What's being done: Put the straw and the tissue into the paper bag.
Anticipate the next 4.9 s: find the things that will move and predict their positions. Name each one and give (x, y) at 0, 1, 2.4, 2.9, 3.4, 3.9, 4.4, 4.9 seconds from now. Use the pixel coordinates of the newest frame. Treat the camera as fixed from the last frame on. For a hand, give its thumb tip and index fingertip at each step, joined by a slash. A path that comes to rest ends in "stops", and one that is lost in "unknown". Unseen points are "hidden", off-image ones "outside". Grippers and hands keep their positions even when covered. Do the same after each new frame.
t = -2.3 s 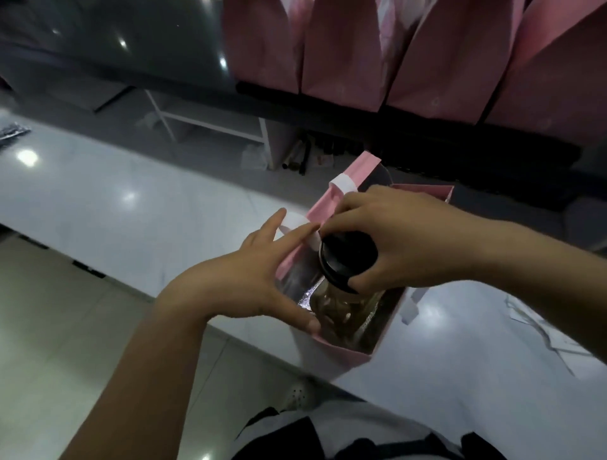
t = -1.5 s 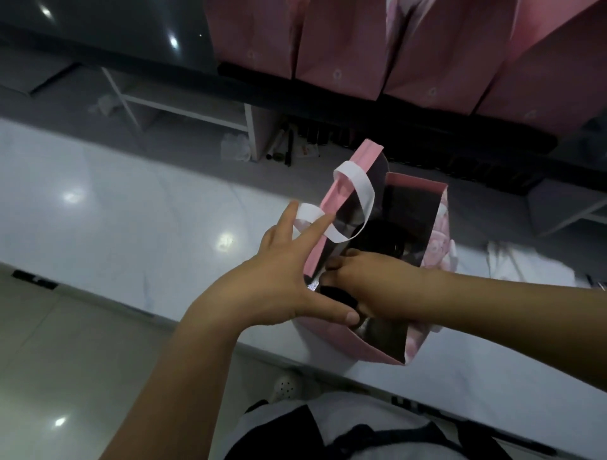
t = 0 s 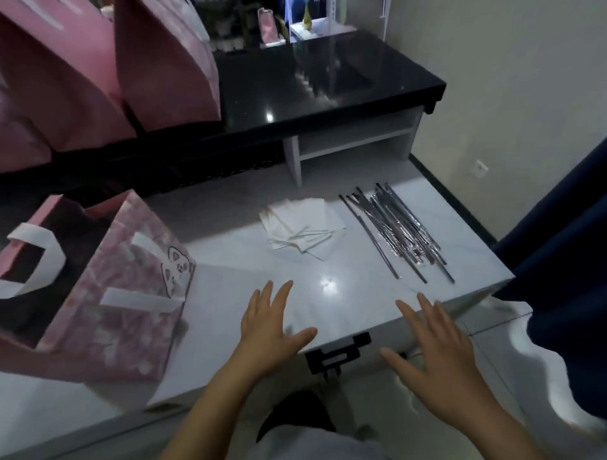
white tissues: (294, 226) (286, 192) (390, 178) (389, 183) (390, 167) (409, 174) (418, 175) (348, 234)
left hand: (315, 326)/(289, 276) (286, 215)/(287, 212) (325, 211)/(322, 208) (300, 223)/(295, 221) (338, 194)/(339, 191) (379, 200)/(382, 195) (396, 192)/(387, 193) (326, 248)/(330, 240)
right hand: (388, 349)/(400, 296) (379, 240)/(377, 221) (391, 200)/(390, 197) (393, 205)/(391, 199) (391, 191)/(386, 184) (406, 196)/(404, 185) (406, 198)/(401, 176) (398, 211)/(395, 204)

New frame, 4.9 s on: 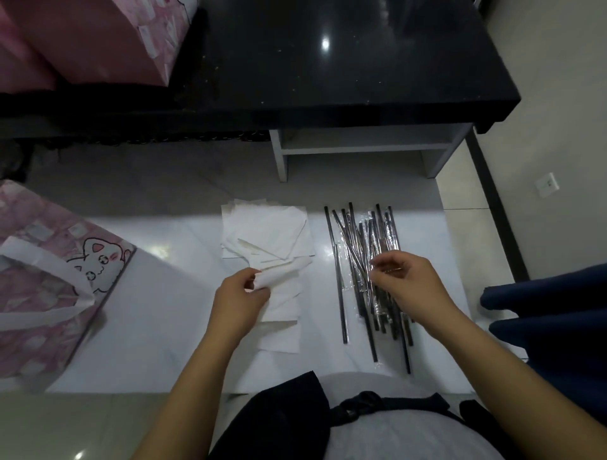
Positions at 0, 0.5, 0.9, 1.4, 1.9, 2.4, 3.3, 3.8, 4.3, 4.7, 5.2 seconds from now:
white tissues: (279, 299) (271, 277) (293, 279) (307, 287) (279, 286) (272, 281) (265, 283) (286, 290) (313, 299) (348, 325) (389, 367)
pair of wrapped black straws: (338, 275) (338, 275) (338, 275) (338, 275) (336, 273) (330, 256) (334, 253) (302, 283) (318, 299) (347, 318) (409, 333)
left hand: (265, 289)/(272, 282) (260, 276)/(258, 262) (282, 276)/(280, 257) (301, 298)/(289, 245) (268, 285)/(268, 269) (261, 281)/(260, 266) (253, 284)/(253, 269) (280, 287)/(284, 267) (317, 306)/(312, 271) (340, 327)/(348, 297) (369, 341)/(372, 312)
right hand: (368, 273)/(368, 263) (313, 280)/(306, 281) (318, 257)/(300, 262) (320, 286)/(316, 264) (335, 277)/(344, 279) (344, 266)/(347, 273) (336, 244)/(334, 244) (302, 287)/(299, 280) (315, 290)/(321, 254) (353, 306)/(355, 302) (401, 344)/(407, 342)

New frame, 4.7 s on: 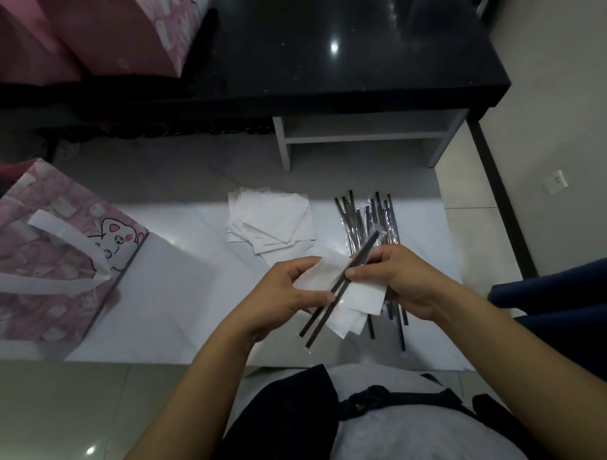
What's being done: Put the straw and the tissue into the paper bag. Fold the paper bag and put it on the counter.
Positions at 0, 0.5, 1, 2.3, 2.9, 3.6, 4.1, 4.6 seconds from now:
pink paper bag with white handles: (59, 254) (59, 254) (59, 254) (23, 259) (31, 252) (24, 254) (32, 243) (100, 250)
white tissues: (341, 294) (378, 329) (294, 361) outside outside outside hidden hidden
pair of wrapped black straws: (340, 287) (399, 298) (323, 322) outside hidden hidden hidden hidden
left hand: (334, 295)/(342, 268) (360, 304)/(363, 279) (275, 369)/(276, 355) outside outside outside outside outside
right hand: (347, 277)/(348, 272) (391, 309)/(395, 307) (340, 303)/(315, 290) outside outside outside (5, 152)/(31, 167) outside/(61, 212)

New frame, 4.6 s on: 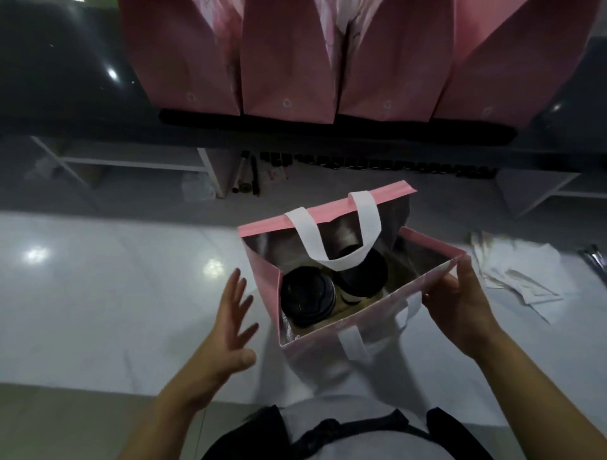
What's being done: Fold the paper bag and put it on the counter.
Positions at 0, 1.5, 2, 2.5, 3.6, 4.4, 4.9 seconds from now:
pink paper bag with white handles: (349, 285) (341, 273) (336, 282) (342, 281) (344, 316) (337, 294) (335, 298)
left hand: (255, 361)/(244, 267) (272, 268)/(273, 243) (273, 262)/(272, 230) (273, 244)/(272, 233) (261, 277)/(265, 267) (314, 254)/(343, 251) (284, 271)/(297, 260)
right hand: (458, 253)/(406, 250) (421, 254)/(407, 249) (410, 235)/(401, 220) (411, 225)/(407, 210) (430, 272)/(431, 251) (367, 259)/(345, 262) (385, 269)/(372, 265)

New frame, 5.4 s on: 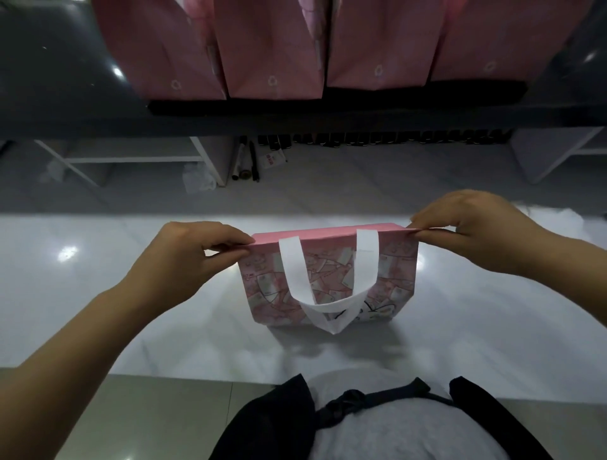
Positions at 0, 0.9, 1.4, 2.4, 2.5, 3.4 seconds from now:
pink paper bag with white handles: (330, 277) (230, 280) outside (8, 36) outside (9, 10)
left hand: (239, 256)/(249, 243) (119, 324)/(118, 305) outside outside outside (29, 93)/(9, 41)
right hand: (413, 233)/(405, 229) (272, 186)/(263, 185) (53, 138)/(39, 138) outside outside (9, 80)/(45, 30)

